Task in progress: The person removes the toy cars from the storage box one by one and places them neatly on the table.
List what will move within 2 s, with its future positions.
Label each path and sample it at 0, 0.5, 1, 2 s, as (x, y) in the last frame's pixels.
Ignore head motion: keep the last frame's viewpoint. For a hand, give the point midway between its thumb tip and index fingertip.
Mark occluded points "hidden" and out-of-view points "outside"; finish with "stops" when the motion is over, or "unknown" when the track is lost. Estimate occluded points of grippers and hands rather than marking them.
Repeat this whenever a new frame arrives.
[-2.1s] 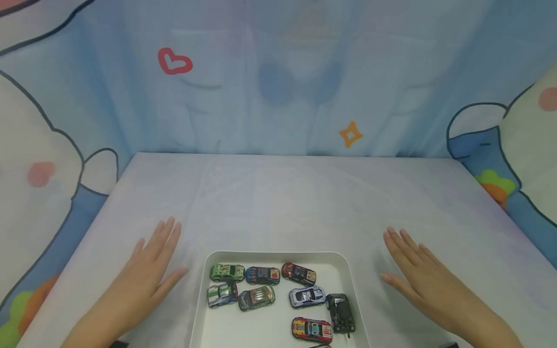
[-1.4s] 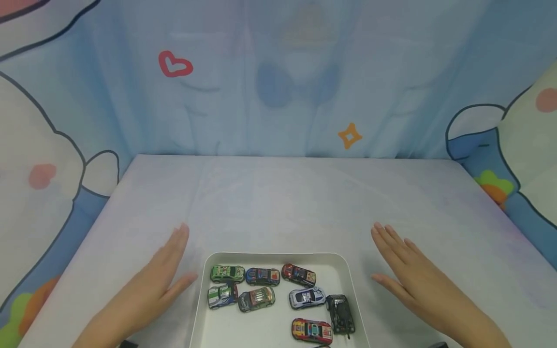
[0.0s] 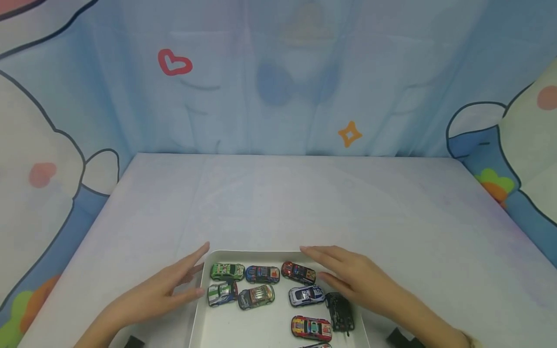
red and black toy car: (298, 273) (298, 273) (296, 272) (276, 227)
left hand: (227, 263) (226, 275) unknown
right hand: (324, 260) (316, 268) (311, 270) (295, 227)

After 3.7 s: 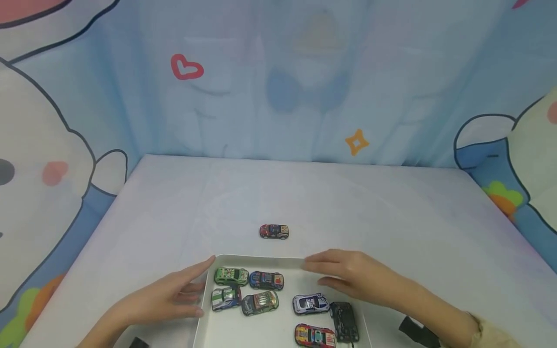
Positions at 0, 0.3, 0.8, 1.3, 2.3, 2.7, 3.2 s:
white and navy toy car: (311, 304) (311, 304) (307, 305) (303, 300) (305, 232) stops
right hand: (323, 271) (325, 298) (318, 306) (315, 295) (318, 230) stops

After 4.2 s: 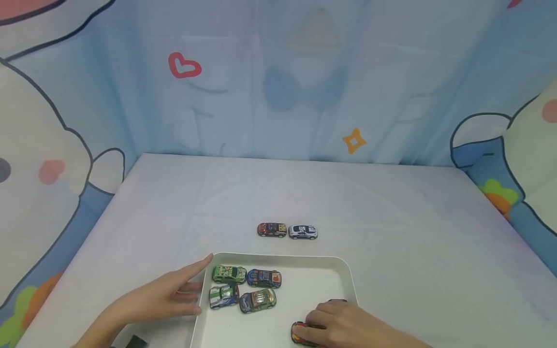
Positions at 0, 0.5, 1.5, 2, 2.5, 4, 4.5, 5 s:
red and orange toy car: (311, 334) (308, 331) (336, 228) (334, 232) stops
right hand: (314, 338) (314, 330) (346, 228) (345, 231) (345, 232) outside outside (306, 220)

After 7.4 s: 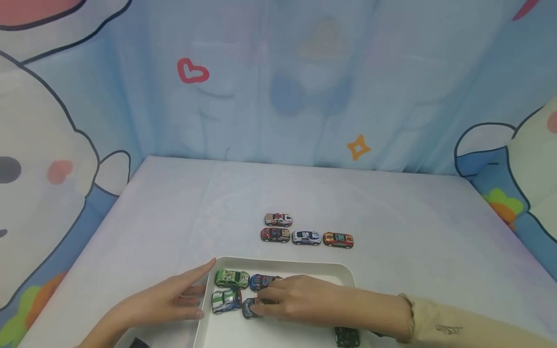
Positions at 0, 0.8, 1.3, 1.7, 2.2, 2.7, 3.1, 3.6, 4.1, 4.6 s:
dark green patterned toy car: (259, 307) (264, 312) (299, 241) (307, 217) stops
right hand: (280, 308) (280, 312) (314, 241) (322, 218) (320, 220) (317, 214) (293, 253) (285, 284) (281, 285) (287, 286)

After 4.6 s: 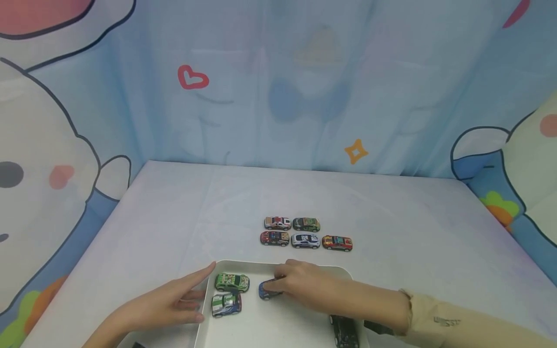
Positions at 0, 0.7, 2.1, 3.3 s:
blue toy car: (273, 289) (320, 219) (334, 224) (334, 226)
right hand: (286, 288) (337, 219) (349, 221) (249, 282)

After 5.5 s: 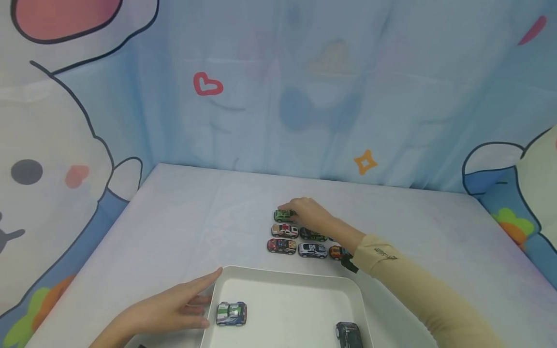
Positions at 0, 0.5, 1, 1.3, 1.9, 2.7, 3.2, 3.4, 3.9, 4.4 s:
white toy car with green stripes: (231, 313) (231, 313) (228, 313) (228, 313) (228, 313) (284, 244) (319, 213) (318, 217) (313, 220) (313, 219)
right hand: (299, 212) (287, 202) (247, 321) (245, 317) (241, 315) (301, 243) (332, 212) (329, 214) (325, 217) (325, 218)

